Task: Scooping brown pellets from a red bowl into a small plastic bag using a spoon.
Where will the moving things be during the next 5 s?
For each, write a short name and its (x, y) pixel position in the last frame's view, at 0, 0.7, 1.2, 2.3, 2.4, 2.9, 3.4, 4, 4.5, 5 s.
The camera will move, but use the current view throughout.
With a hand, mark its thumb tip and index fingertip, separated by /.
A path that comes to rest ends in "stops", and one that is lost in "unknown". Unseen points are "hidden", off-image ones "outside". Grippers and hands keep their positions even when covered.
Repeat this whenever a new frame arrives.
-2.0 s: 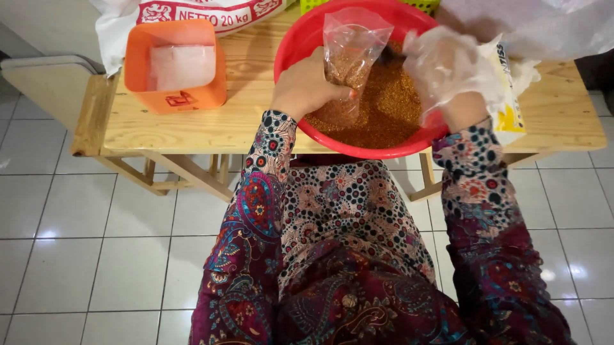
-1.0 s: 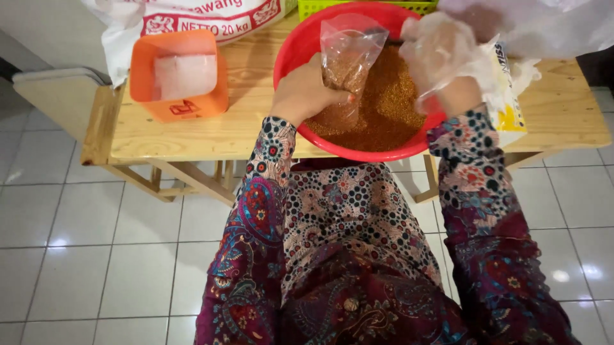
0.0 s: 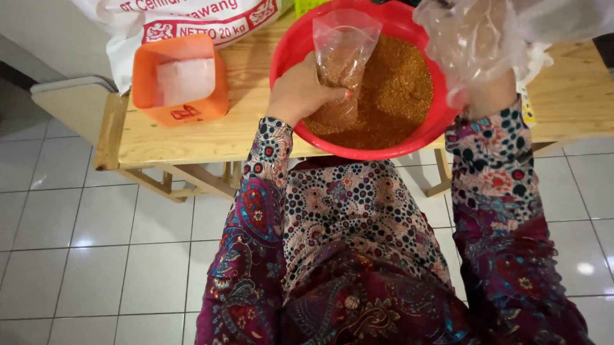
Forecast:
black plastic spoon: (409, 2) (386, 49) (384, 2) outside (387, 13) (396, 45) (389, 3) (382, 46) (388, 19) hidden
left hand: (351, 96)/(326, 62) (353, 96)/(331, 65) (352, 94)/(327, 67) (354, 94)/(329, 64) (355, 94)/(329, 63) (352, 89)/(334, 70) (354, 90)/(331, 58) (358, 86)/(336, 51) (353, 86)/(333, 51) (353, 86)/(332, 52)
right hand: (467, 79)/(471, 26) (436, 42)/(427, 39) outside/(468, 25) outside/(450, 7) outside/(417, 6) (440, 27)/(426, 34) (502, 3)/(474, 21) (391, 40)/(378, 50) (449, 35)/(427, 26) (439, 26)/(449, 33)

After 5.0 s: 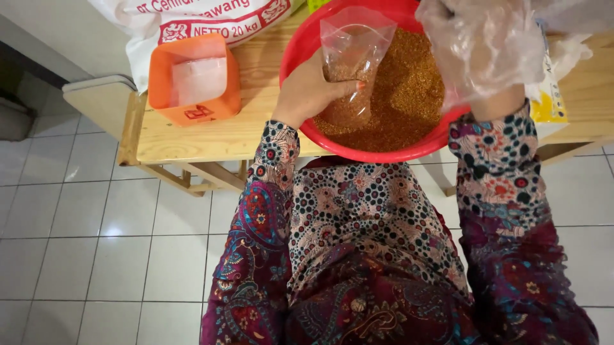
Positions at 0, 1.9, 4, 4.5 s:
black plastic spoon: hidden hidden (391, 48) outside

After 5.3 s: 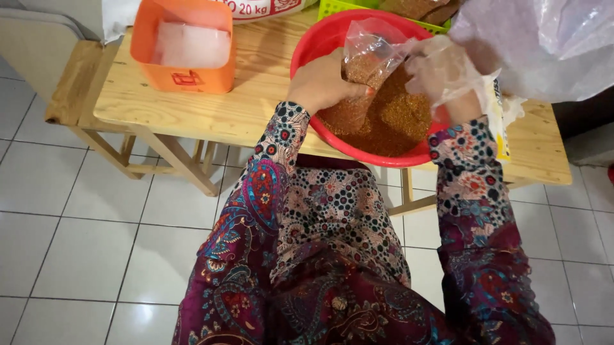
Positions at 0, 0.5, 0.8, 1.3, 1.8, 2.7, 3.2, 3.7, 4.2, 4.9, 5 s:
black plastic spoon: (403, 58) (434, 17) (418, 35) (400, 55) (414, 21) (412, 31) (410, 40) (402, 66) (418, 24) (410, 49) (411, 31)
right hand: (472, 37)/(422, 40) (495, 58)/(490, 39) (448, 111)/(456, 59) (449, 40)/(419, 40) (438, 42)/(428, 31) (452, 57)/(434, 55) (453, 63)/(450, 45) (428, 57)/(423, 63) (442, 43)/(426, 43) (464, 94)/(426, 52) (433, 45)/(422, 50)

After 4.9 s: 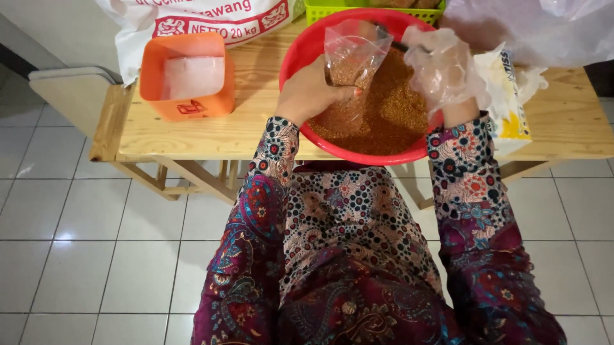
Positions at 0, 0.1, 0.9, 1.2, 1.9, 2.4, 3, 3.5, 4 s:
black plastic spoon: (395, 44) (395, 26) (391, 68) (396, 27) (391, 70) (396, 26) (391, 70) (395, 28) (395, 42)
right hand: (460, 80)/(412, 44) (420, 35)/(410, 43) (410, 55)/(392, 56) (424, 46)/(416, 38) (432, 67)/(412, 72) (422, 37)/(408, 40) (410, 44)/(403, 44) (414, 42)/(409, 36) (446, 60)/(417, 33)

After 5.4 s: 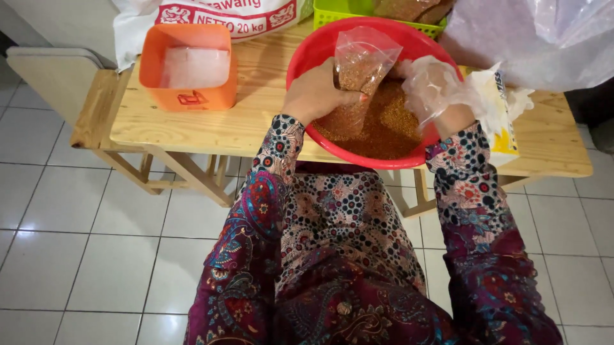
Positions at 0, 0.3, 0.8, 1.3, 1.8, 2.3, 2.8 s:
black plastic spoon: (397, 73) (394, 80) (406, 32) (396, 81) (422, 31) (409, 49) (409, 67)
right hand: (453, 77)/(418, 64) (428, 77)/(408, 79) (448, 59)/(434, 37) (435, 66)/(430, 69) (500, 40)/(450, 34) (481, 65)/(460, 59) (397, 64)/(395, 78)

